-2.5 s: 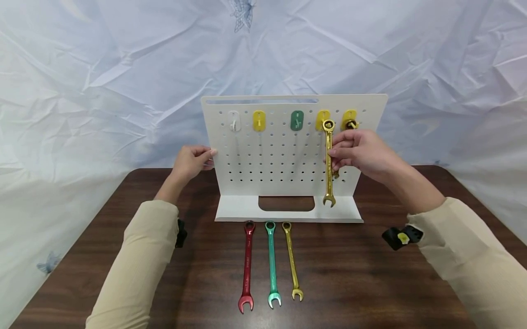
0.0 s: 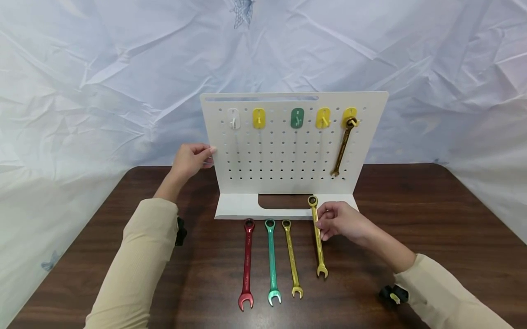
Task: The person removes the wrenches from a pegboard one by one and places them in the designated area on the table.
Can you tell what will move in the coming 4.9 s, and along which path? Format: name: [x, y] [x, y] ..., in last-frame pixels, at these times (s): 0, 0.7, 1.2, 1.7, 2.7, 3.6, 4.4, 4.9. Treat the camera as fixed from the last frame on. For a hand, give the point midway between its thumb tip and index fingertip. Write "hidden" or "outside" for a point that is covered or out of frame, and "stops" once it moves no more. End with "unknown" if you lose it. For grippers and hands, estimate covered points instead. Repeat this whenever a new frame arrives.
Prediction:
gold combination wrench: [318, 237] [314, 252] [313, 258] stops
right hand: [318, 225] [314, 240] [313, 244] [318, 241] [337, 190] [350, 150] [351, 142] [350, 149]

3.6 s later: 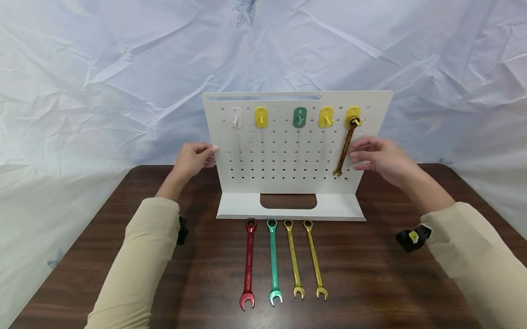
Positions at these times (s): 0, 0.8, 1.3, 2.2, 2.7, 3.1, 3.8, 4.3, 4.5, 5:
gold combination wrench: [346, 146] [344, 149] [347, 155] [358, 163] [360, 163] [361, 161] [365, 165] [363, 198] [359, 213] [343, 250]
right hand: [354, 150] [354, 141] [353, 149] [362, 154] [365, 149] [366, 147] [371, 150] [367, 183] [361, 198] [343, 235]

